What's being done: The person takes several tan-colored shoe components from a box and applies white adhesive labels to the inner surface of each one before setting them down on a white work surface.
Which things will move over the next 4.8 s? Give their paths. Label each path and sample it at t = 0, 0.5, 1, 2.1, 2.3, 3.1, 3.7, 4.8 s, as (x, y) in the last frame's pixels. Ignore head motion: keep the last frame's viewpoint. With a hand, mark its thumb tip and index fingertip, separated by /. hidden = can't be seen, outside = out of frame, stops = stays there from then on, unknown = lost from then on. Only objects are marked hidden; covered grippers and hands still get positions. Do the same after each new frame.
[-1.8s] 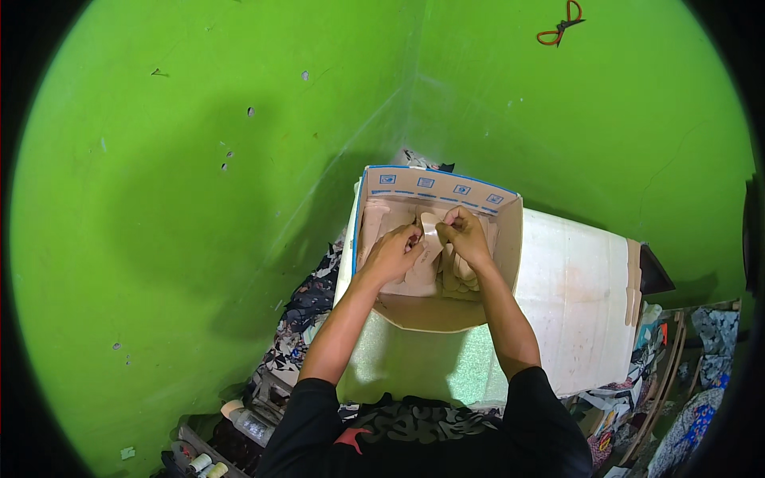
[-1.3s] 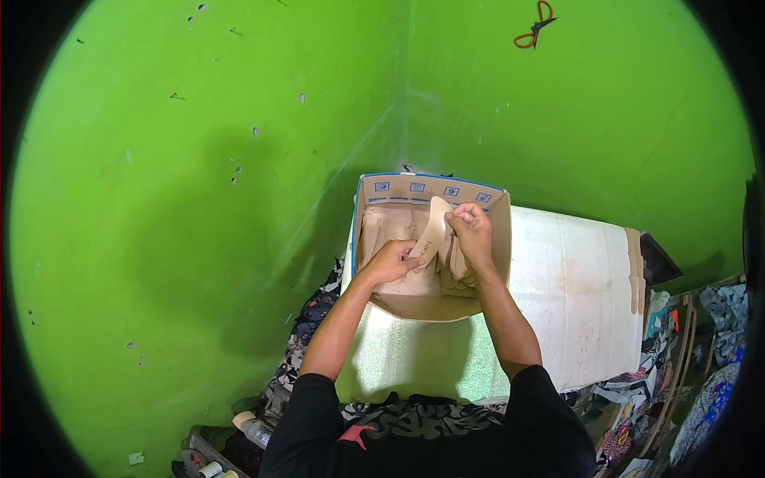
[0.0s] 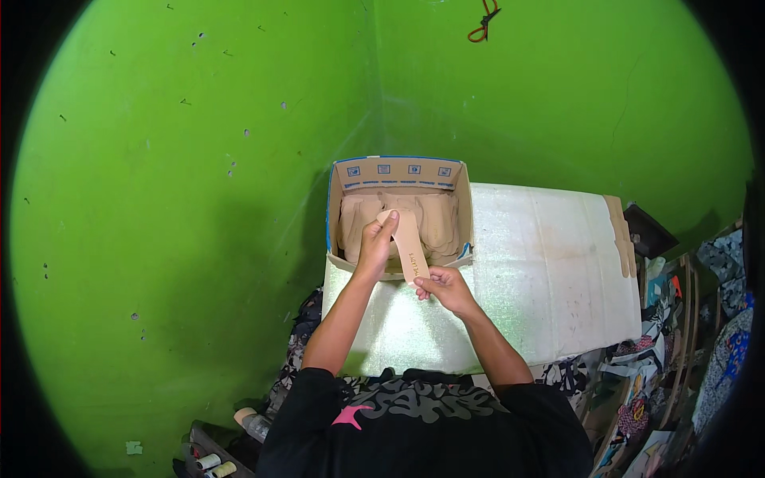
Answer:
tan insole with gold lettering: (409, 245) (444, 260) (520, 313) (618, 318) (624, 308) (631, 293) (635, 289) (631, 282)
left hand: (395, 214)/(407, 221) (432, 232)/(438, 236) (508, 287)/(504, 267) (605, 290)/(601, 289) (612, 281)/(607, 282) (619, 273)/(616, 272) (623, 287)/(620, 282) (619, 282)/(613, 284)
right hand: (418, 281)/(414, 282) (450, 293)/(448, 293) (510, 335)/(512, 336) (599, 341)/(599, 342) (606, 331)/(604, 332) (618, 302)/(616, 301) (625, 294)/(625, 294) (623, 290)/(624, 289)

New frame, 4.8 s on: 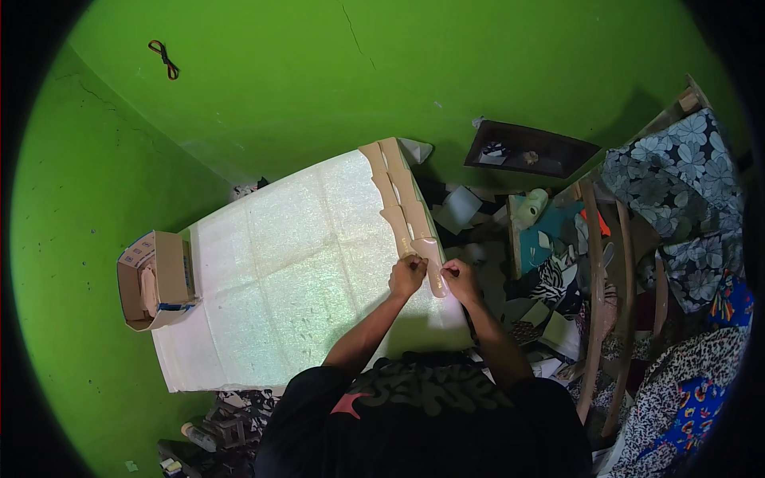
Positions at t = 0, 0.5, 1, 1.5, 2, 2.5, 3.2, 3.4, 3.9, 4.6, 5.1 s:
tan insole with gold lettering: hidden hidden hidden hidden hidden hidden hidden hidden (159, 289) (181, 284) (156, 287)
left hand: (425, 261)/(421, 264) (426, 261)/(421, 266) (418, 280)/(419, 280) (303, 321)/(308, 316) (215, 372)/(218, 368) (173, 361)/(175, 357) (142, 332)/(145, 329) (136, 321)/(138, 319) (138, 306)/(139, 303) stops
right hand: (441, 270)/(444, 268) (442, 270)/(444, 267) (455, 266)/(454, 266) (386, 296)/(386, 297) (283, 327)/(282, 325) (226, 324)/(222, 321) (170, 311)/(168, 309) (159, 306)/(158, 304) (160, 283)/(162, 282) (179, 278)/(182, 277) (171, 273)/(176, 269)

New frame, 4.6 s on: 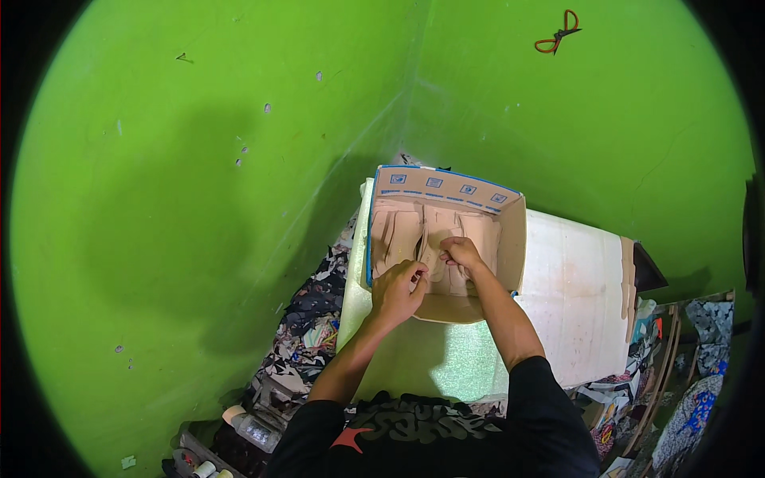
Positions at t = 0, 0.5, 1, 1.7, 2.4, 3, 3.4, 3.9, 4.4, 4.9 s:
tan insole with gold lettering: (434, 253) (432, 248) (458, 241) (490, 304) (558, 369) (593, 369) (610, 341) (613, 334) (616, 333) (615, 327)
left hand: (423, 276)/(423, 271) (421, 277)/(422, 271) (419, 267)/(418, 261) (488, 301)/(491, 289) (559, 361)/(564, 338) (593, 364)/(599, 340) (608, 338)/(610, 315) (613, 330)/(614, 310) (614, 325)/(614, 316) (610, 318)/(609, 314)
right hand: (441, 246)/(439, 246) (444, 237)/(446, 234) (472, 250)/(476, 244) (499, 307)/(502, 303) (553, 381)/(558, 370) (584, 388)/(585, 382) (601, 364)/(601, 360) (606, 354)/(604, 351) (611, 346)/(612, 344) (612, 339)/(613, 336)

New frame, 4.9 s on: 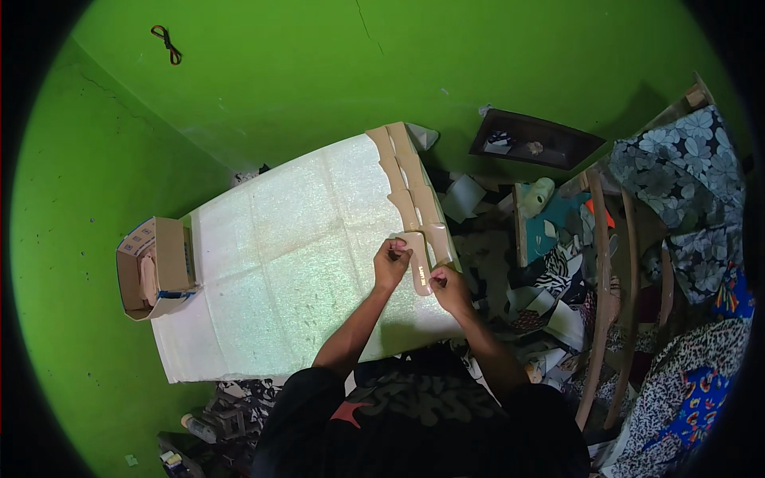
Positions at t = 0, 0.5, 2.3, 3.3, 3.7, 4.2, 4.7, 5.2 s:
left hand: (410, 251)/(404, 245) (414, 245)/(408, 238) (199, 304)/(196, 298) (137, 319)/(136, 315) (131, 295)/(130, 292) (141, 272)/(142, 268) (150, 277)/(151, 274) (151, 276)/(152, 274)
right hand: (431, 281)/(434, 276) (434, 275)/(437, 270) (272, 306)/(271, 303) (159, 314)/(159, 310) (138, 288)/(139, 285) (164, 265)/(168, 262) (164, 274)/(174, 268) (171, 276)/(181, 261)

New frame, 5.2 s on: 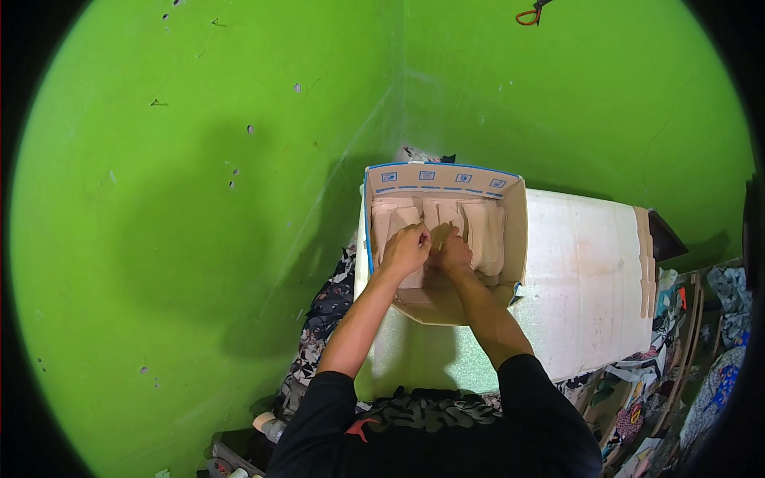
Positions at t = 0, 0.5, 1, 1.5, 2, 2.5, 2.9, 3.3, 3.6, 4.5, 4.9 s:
tan insole with gold lettering: (439, 240) (435, 235) (456, 273) (512, 322) (578, 354) (610, 328) (632, 326) (648, 330) (647, 334) (646, 324) (645, 324)
left hand: (427, 240)/(426, 236) (424, 235)/(422, 228) (452, 243)/(456, 243) (499, 283)/(499, 282) (567, 330)/(563, 324) (601, 312)/(597, 306) (624, 314)/(620, 310) (638, 325)/(636, 321) (637, 329)/(636, 325) (636, 319)/(631, 322) (636, 320)/(631, 321)
right hand: (430, 248)/(455, 234) (446, 238)/(454, 228) (458, 290)/(458, 283) (510, 342)/(508, 336) (562, 370)/(560, 367) (591, 348)/(590, 345) (621, 331)/(620, 329) (638, 336)/(638, 334) (639, 337)/(639, 336) (638, 326)/(638, 324) (638, 325)/(639, 324)

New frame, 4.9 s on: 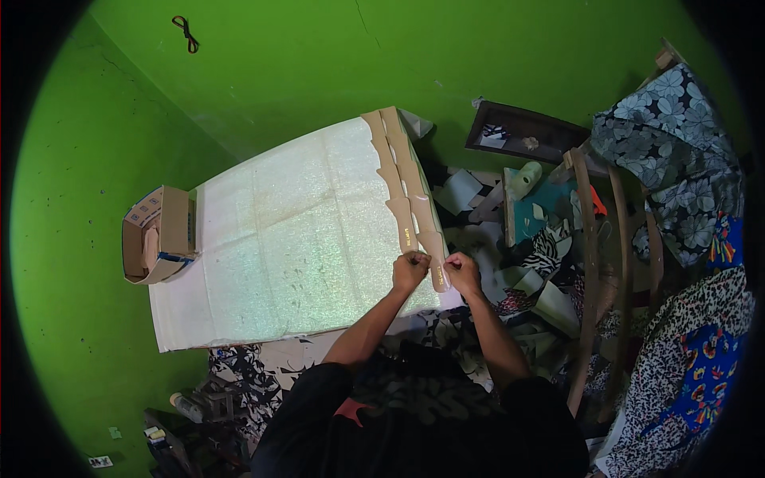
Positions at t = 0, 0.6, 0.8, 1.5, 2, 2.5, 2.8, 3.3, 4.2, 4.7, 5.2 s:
tan insole with gold lettering: hidden hidden hidden hidden hidden hidden hidden hidden (180, 241) (179, 246) (152, 239)
left hand: (428, 257)/(426, 261) (430, 258)/(427, 261) (429, 259)/(425, 261) (319, 306)/(323, 302) (200, 339)/(201, 335) (167, 318)/(170, 315) (150, 302)/(153, 299) (131, 268)/(133, 266) (177, 231)/(181, 230) (185, 236)/(189, 233) (154, 231)/(154, 229)
right hand: (445, 264)/(447, 262) (447, 265)/(449, 262) (448, 265)/(452, 260) (411, 284)/(411, 282) (275, 301)/(273, 299) (211, 279)/(209, 277) (179, 267)/(178, 265) (154, 248)/(153, 246) (178, 230)/(181, 227) (180, 238)/(183, 235) (162, 237)/(163, 233)

